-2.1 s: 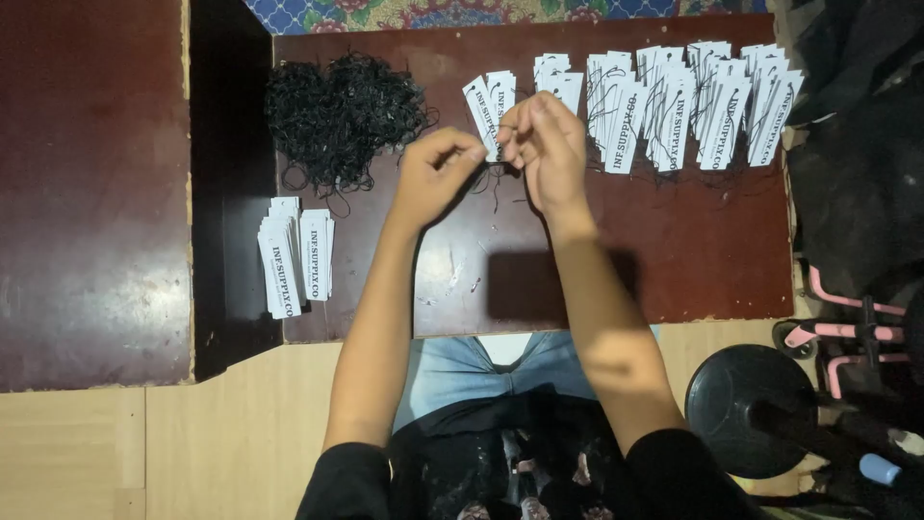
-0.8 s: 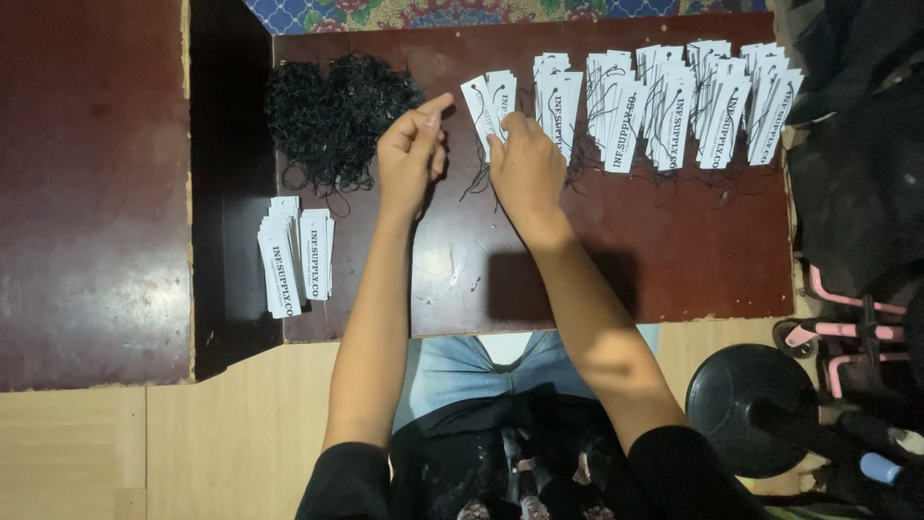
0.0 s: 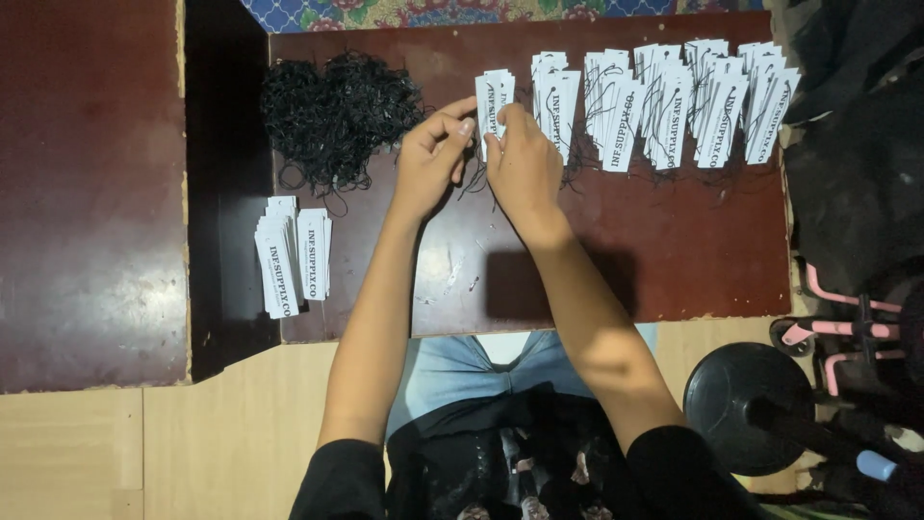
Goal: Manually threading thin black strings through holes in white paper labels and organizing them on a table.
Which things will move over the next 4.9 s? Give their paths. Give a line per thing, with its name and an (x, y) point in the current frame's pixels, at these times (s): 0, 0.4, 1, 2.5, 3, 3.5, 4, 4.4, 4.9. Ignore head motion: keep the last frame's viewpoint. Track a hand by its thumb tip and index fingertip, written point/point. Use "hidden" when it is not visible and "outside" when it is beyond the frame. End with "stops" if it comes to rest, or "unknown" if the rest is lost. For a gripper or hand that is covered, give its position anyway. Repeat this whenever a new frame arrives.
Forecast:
white paper label: (312, 254) (312, 254) (312, 254) (312, 254) (312, 254) (312, 254) (310, 255) (467, 137) (485, 159)
left hand: (468, 120)/(473, 139) (480, 130)/(482, 147) (469, 116)/(471, 129) (466, 115)/(469, 133) (463, 118)/(461, 124) (467, 123)/(468, 131) (462, 120)/(463, 128) (455, 122)/(462, 118) (428, 104)/(432, 110)
right hand: (492, 137)/(500, 123) (495, 138)/(504, 117) (493, 122)/(499, 115) (493, 125)/(505, 105) (356, 209)/(368, 210) (322, 254)/(327, 225) (322, 233)/(319, 220) (474, 100)/(465, 88) (491, 134)/(480, 127)

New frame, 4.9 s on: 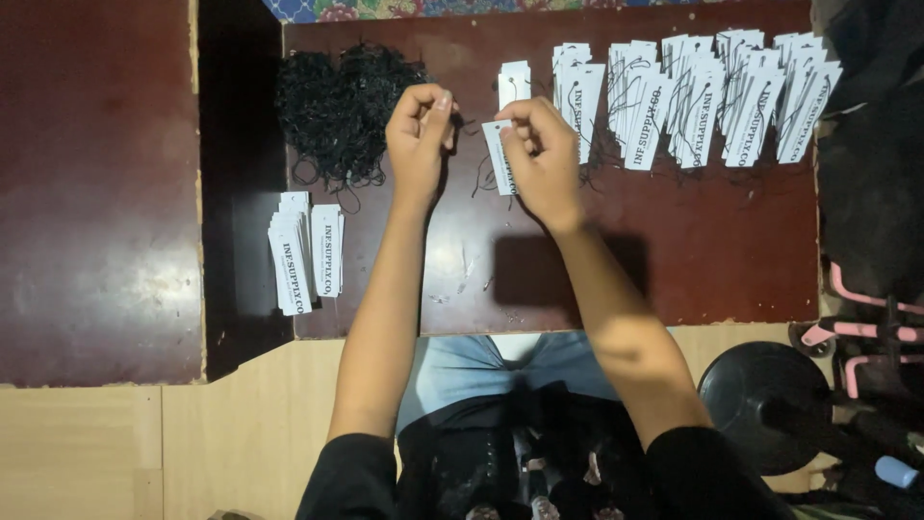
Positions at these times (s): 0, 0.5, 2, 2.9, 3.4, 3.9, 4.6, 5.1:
white paper label: (502, 157) (497, 167) (487, 184) (490, 184) (495, 181) (507, 174) stops
thin black string: (453, 116) (459, 116) (465, 113) (465, 113) (467, 116) (484, 135) (485, 131) hidden
left hand: (445, 99)/(448, 106) (453, 103)/(452, 104) (475, 122)/(463, 116) (474, 121)/(462, 116) (462, 108)/(457, 107) (484, 126)/(498, 122) (484, 126)/(496, 127) (488, 127)/(503, 114)
right hand: (509, 131)/(498, 124) (502, 140)/(491, 136) (484, 157)/(476, 157) (484, 154)/(473, 153) (491, 147)/(480, 139) (500, 135)/(488, 122) stops

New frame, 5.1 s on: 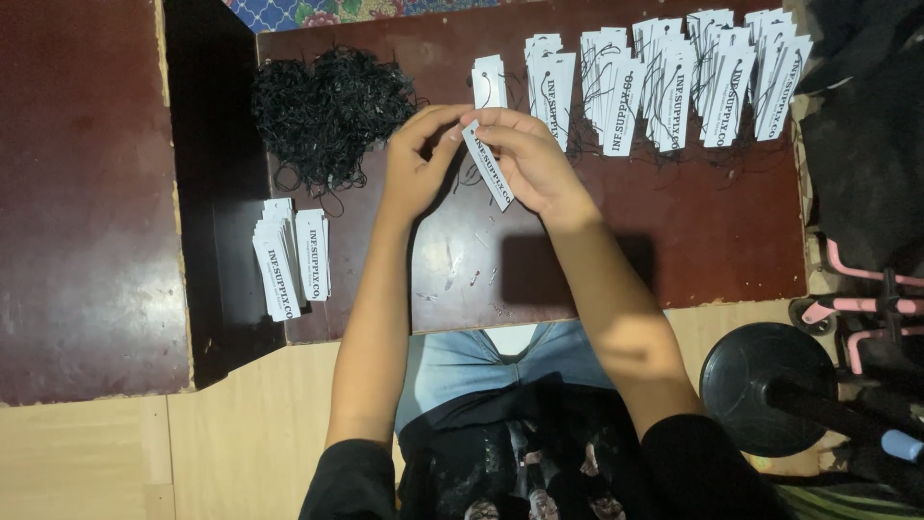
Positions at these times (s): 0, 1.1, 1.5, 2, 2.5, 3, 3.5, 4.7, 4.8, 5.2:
left hand: (460, 123)/(474, 108) (465, 128)/(468, 114) (466, 133)/(467, 127) (462, 132)/(463, 128) (469, 134)/(468, 110) (462, 128)/(465, 127) (444, 120)/(449, 129) (453, 135)/(449, 113) (452, 133)/(450, 114) (455, 142)/(441, 100)
right hand: (478, 130)/(465, 119) (475, 128)/(466, 112) (473, 127)/(473, 116) (470, 127)/(469, 120) (476, 121)/(476, 114) (478, 116)/(480, 113) (474, 123)/(472, 108) (480, 122)/(483, 113) (487, 115)/(491, 108) (489, 113)/(491, 107)

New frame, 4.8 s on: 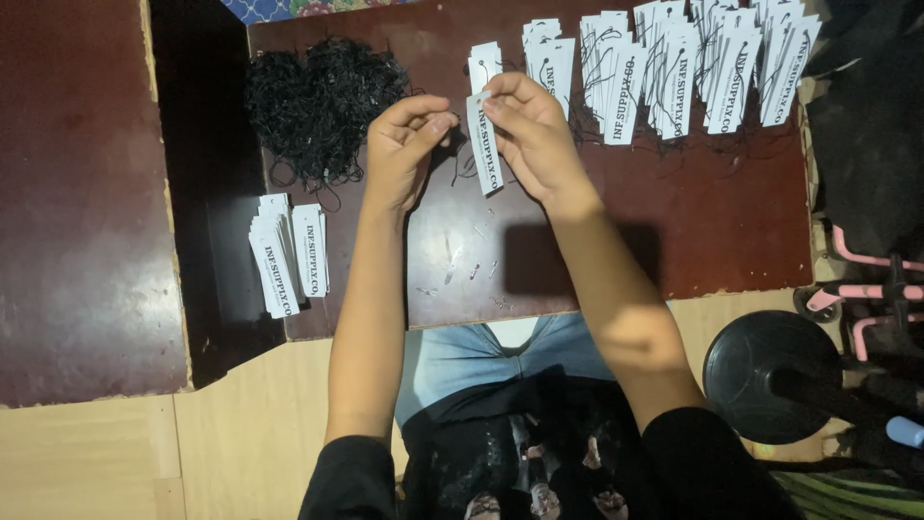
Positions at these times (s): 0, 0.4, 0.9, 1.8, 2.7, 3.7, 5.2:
white paper label: (484, 144) (486, 143) (482, 145) (484, 146) (486, 146) (459, 157) (414, 110)
thin black string: (453, 118) (456, 128) (449, 103) (451, 121) (452, 111) (458, 119) (424, 143)
left hand: (449, 124)/(446, 105) (453, 133)/(437, 90) (445, 109)/(438, 99) (461, 125)/(454, 122) (458, 120)/(447, 94) (453, 118)/(445, 100) (371, 92)/(366, 83)
right hand: (484, 105)/(488, 98) (487, 102)/(489, 96) (479, 106)/(483, 98) (470, 113)/(468, 98) (473, 111)/(471, 96) (469, 116)/(464, 114) (468, 183)/(475, 181)

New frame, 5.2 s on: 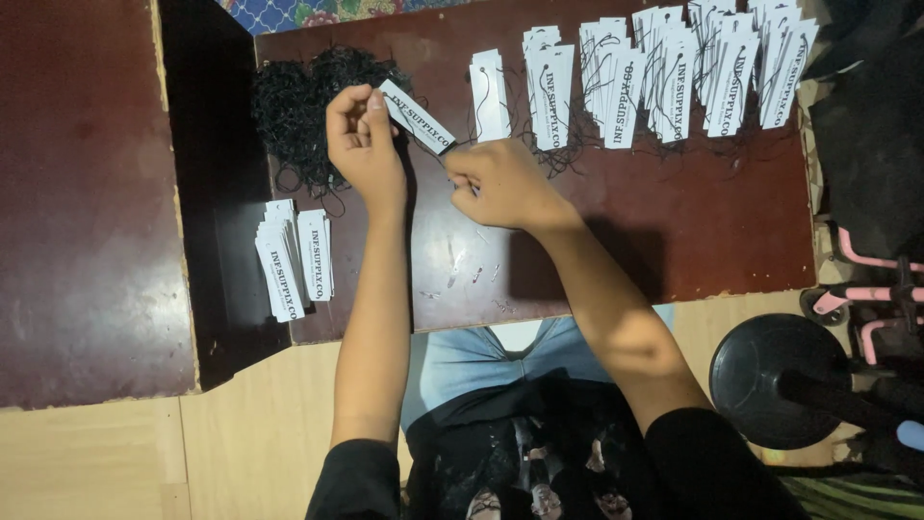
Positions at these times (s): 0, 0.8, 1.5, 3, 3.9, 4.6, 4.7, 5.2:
white paper label: (416, 117) (418, 122) (492, 106) (489, 98) stops
thin black string: (426, 149) (430, 148) (485, 103) (486, 91) stops
thin black string: hidden hidden hidden hidden hidden hidden (436, 105) (383, 100)
left hand: (373, 100)/(369, 91) (382, 99)/(374, 92) (468, 130)/(473, 121) (491, 142)/(485, 140) (428, 124)/(427, 120) (453, 123)/(457, 111) (447, 127)/(458, 90) (377, 90)/(401, 79)
right hand: (469, 188)/(476, 186) (471, 166)/(467, 175) (507, 97)/(502, 105) (499, 104)/(506, 88) (371, 135)/(373, 130) (414, 105)/(406, 114) (462, 94)/(458, 103) (483, 123)/(482, 141)

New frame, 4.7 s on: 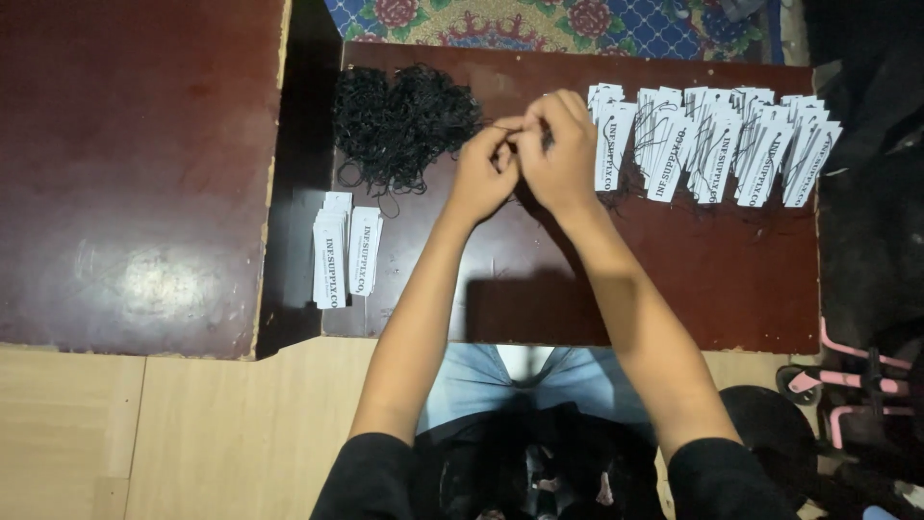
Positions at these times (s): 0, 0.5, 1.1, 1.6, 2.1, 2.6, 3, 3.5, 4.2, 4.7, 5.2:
white paper label: (364, 251) (364, 251) (364, 251) (364, 251) (364, 251) (364, 251) (362, 252) (445, 205) (545, 166) (559, 158) (553, 166)
thin black string: (513, 134) (463, 122) (485, 185) (478, 147) (498, 134) (504, 140) (508, 142) (508, 144) (506, 146) (502, 140) (500, 140)
left hand: (513, 156)/(532, 125) (457, 112)/(480, 107) (425, 109)/(446, 144) (480, 152)/(482, 116) (504, 131)/(502, 117) (515, 136)/(518, 135) (517, 137)/(520, 138) (500, 147)/(510, 130) (504, 122)/(504, 139) (504, 130)/(492, 142) (500, 128)/(487, 134)
right hand: (542, 129)/(538, 136) (552, 157)/(546, 173) (503, 193)/(539, 212) (489, 204)/(521, 218) (464, 195)/(476, 199) (368, 247)/(375, 219) (372, 219)/(373, 223) (442, 171)/(443, 168) (520, 163)/(543, 140) (542, 155)/(555, 146) (535, 165)/(548, 157)

